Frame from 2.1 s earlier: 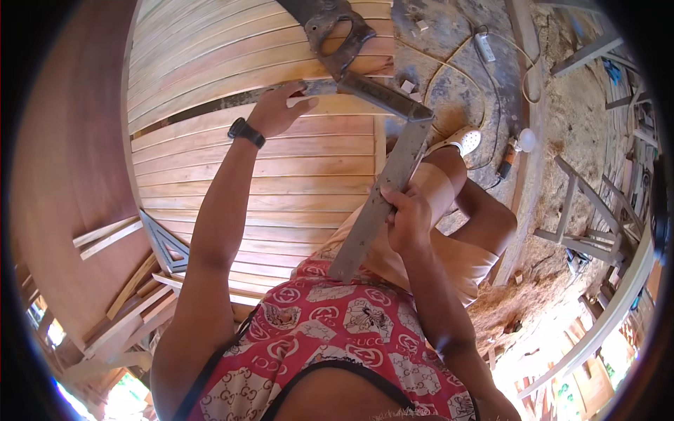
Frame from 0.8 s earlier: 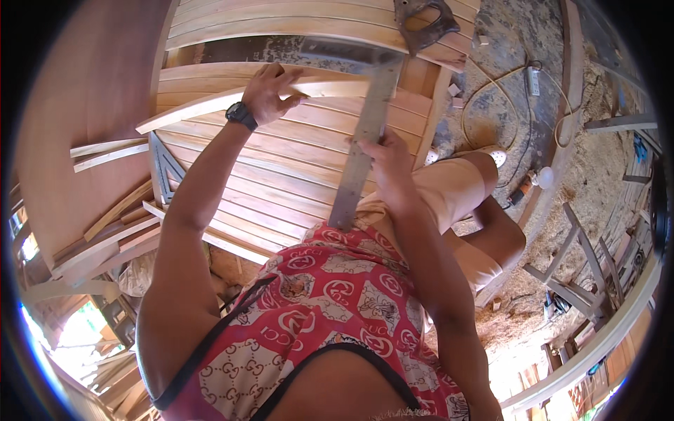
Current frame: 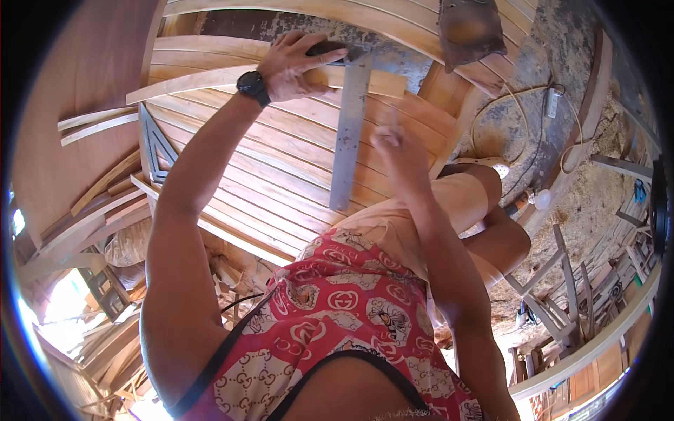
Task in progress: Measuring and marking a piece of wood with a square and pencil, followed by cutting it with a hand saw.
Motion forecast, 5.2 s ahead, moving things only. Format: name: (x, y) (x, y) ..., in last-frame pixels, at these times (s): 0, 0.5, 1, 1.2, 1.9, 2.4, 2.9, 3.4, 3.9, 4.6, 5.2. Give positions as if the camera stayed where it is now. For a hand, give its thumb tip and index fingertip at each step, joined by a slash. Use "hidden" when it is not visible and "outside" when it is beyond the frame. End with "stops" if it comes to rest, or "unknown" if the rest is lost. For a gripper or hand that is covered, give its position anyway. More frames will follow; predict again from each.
metal try square with dark handle: (353, 107) (363, 98) (364, 94) (365, 96) (365, 97) (366, 96) (366, 99) (365, 101) (364, 107) (363, 112) (287, 150)
pencil: (395, 124) (428, 115) (395, 98) (394, 98) (386, 94) (383, 107) (379, 114) (376, 135) (377, 133) (377, 131) (331, 137)
narrow pale wooden plank: (269, 77) (277, 75) (286, 75) (285, 75) (285, 77) (286, 76) (284, 78) (275, 77) (266, 77) (255, 73) (246, 78)
left hand: (324, 87)/(347, 52) (334, 93)/(351, 58) (334, 99)/(353, 65) (335, 101)/(354, 66) (333, 102)/(355, 65) (335, 102)/(355, 66) (332, 103)/(355, 65) (331, 95)/(355, 60) (329, 90)/(356, 56) (335, 84)/(359, 52) (285, 100)/(284, 73)
right hand: (375, 137)/(377, 139) (411, 103)/(410, 101) (391, 106)/(390, 82) (391, 111)/(389, 83) (384, 98)/(383, 78) (385, 111)/(382, 96) (382, 119)/(378, 104) (375, 125)/(374, 111) (386, 121)/(386, 121) (380, 131)/(379, 122) (350, 149)/(354, 147)

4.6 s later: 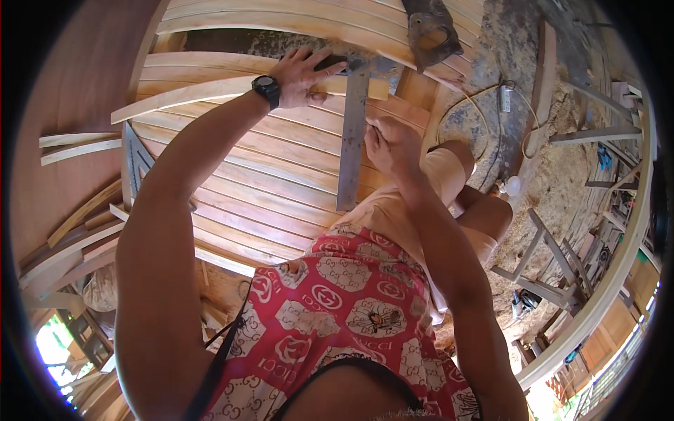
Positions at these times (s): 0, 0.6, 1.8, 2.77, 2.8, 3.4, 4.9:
metal try square with dark handle: (354, 114) (287, 153) (257, 167) stops
pencil: (372, 123) (328, 137) (332, 151) stops
narrow pale wooden plank: (251, 85) (245, 88) (251, 85) outside outside outside (376, 2)
hand saw: (430, 19) (430, 19) outside (625, 155) (626, 160) (552, 120) (528, 121)
left hand: (323, 95)/(345, 64) (282, 107)/(279, 84) (294, 94)/(296, 68) (403, 29)/(431, 25) (407, 29)/(434, 26) (460, 48)/(457, 27) (470, 53)/(463, 41)
right hand: (370, 127)/(368, 121) (343, 149)/(345, 149) (424, 66)/(436, 70) (572, 226)/(575, 190) (567, 242)/(570, 206) (482, 184)/(489, 176) (451, 240)/(477, 224)

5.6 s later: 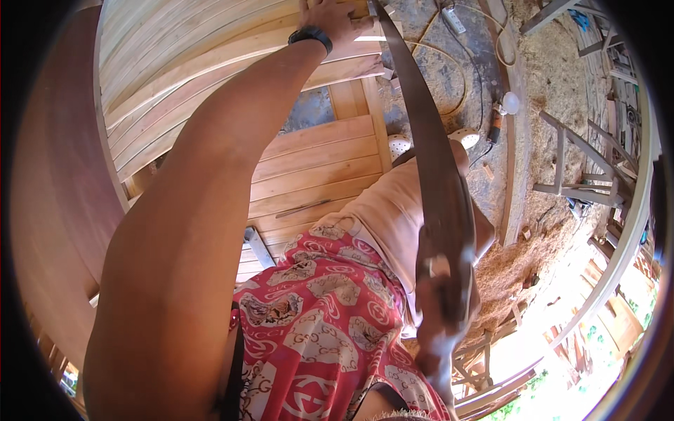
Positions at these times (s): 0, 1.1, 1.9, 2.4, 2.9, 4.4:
hand saw: (434, 158) (431, 171) (388, 1) (414, 101) outside (428, 175)
left hand: (371, 22)/(357, 13) (367, 24)/(357, 21) outside outside/(349, 1) outside/(352, 3) outside
right hand: (421, 286)/(437, 261) (418, 285)/(428, 279) (388, 60)/(393, 60) (413, 195)/(424, 182) (392, 60)/(401, 70) (418, 293)/(428, 281)

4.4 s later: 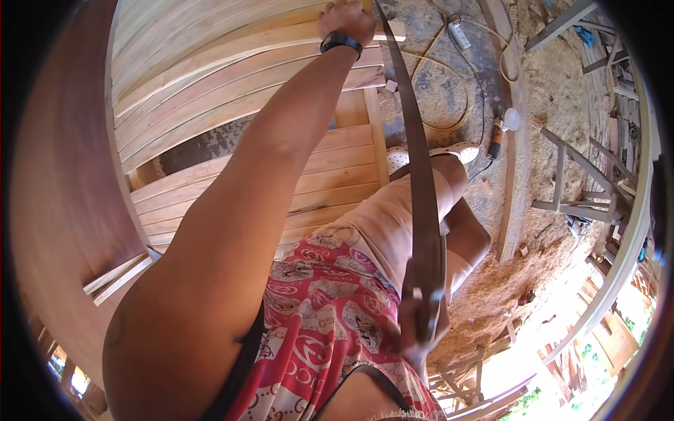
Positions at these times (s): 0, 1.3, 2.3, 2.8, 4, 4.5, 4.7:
hand saw: (422, 184) (423, 168) (416, 117) (393, 26) (394, 26) (394, 25) (408, 80)
right hand: (408, 299)/(417, 288) (415, 284)/(426, 267) (409, 196)/(417, 204) (393, 83)/(400, 89) (394, 82)/(399, 88) (393, 75)/(398, 80) (403, 151)/(411, 152)

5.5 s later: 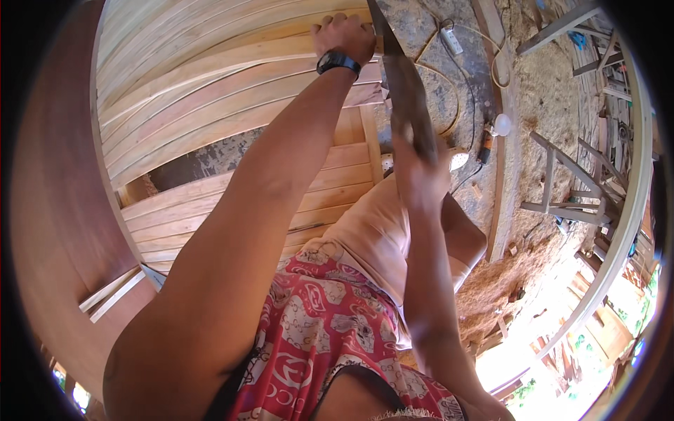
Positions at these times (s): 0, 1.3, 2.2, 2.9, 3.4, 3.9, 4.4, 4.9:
narrow pale wooden plank: (237, 56) (216, 140) (241, 139) (233, 137) (235, 135) (229, 144) (226, 155) (194, 169)
hand saw: (400, 74) outside outside stops
left hand: (364, 25)/(356, 27) (253, 140)/(250, 114) (255, 149)/(250, 124) (247, 149)/(229, 134) (248, 146)/(232, 131) (255, 145)/(236, 133) (254, 134)/(246, 143) (177, 159)/(179, 161)
right hand: (401, 141)/(406, 136) (395, 29)/(380, 41) (465, 160)/(464, 149) (447, 180)/(442, 175) (440, 176)/(438, 171) (432, 185)/(432, 185) (430, 121)/(436, 105) (305, 163)/(290, 129)

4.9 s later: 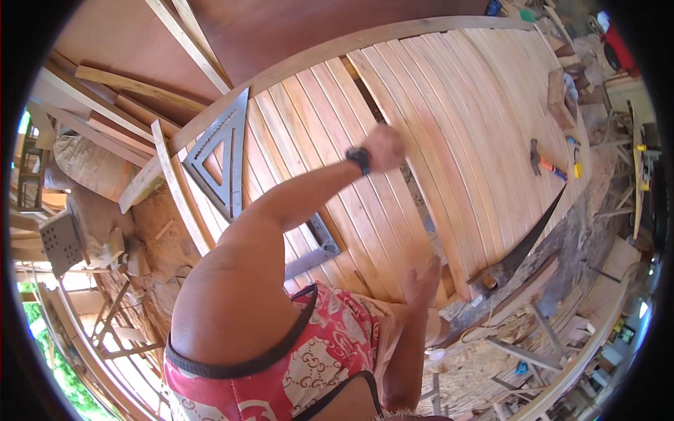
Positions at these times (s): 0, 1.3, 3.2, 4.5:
narrow pale wooden plank: (388, 168) (364, 120) stops
left hand: (401, 153)/(396, 153) (399, 110)/(387, 123) (309, 51)/(306, 54) (320, 56)/(309, 47)
right hand: (413, 269)/(436, 254) (384, 186)/(403, 176) (355, 84)/(356, 66) (351, 37)/(363, 30)

